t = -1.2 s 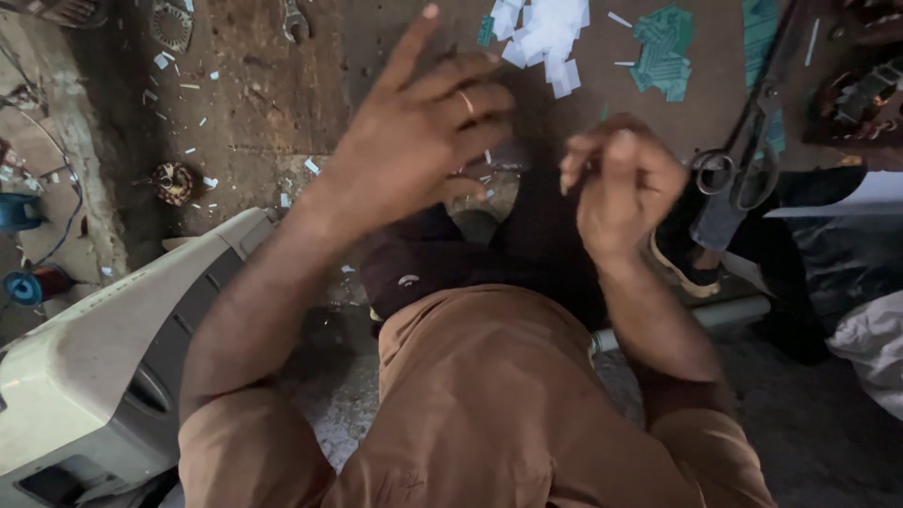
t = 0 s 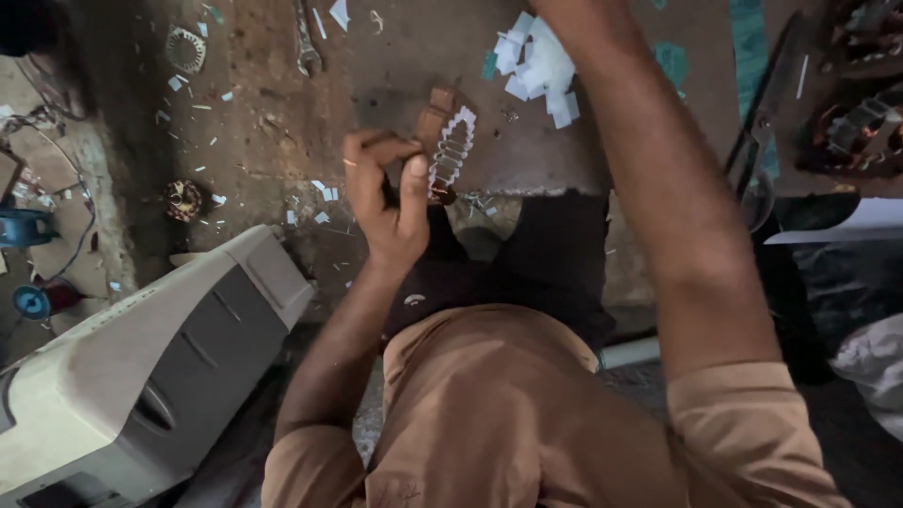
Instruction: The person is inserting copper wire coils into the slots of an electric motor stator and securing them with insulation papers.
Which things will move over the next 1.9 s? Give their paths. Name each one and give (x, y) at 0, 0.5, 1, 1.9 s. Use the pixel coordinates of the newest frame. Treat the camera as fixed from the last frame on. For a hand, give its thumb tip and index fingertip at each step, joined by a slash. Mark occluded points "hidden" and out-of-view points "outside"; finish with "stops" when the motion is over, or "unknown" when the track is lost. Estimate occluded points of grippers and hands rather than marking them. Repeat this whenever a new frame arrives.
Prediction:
motor stator with white slot liners: (446, 143) (456, 150) (469, 153) (469, 153)
copper wire coil: hidden hidden (662, 6) (570, 237)
left hand: (419, 161)/(411, 148) (460, 191)/(428, 140) (352, 68)/(357, 24) (535, 242)/(542, 245)

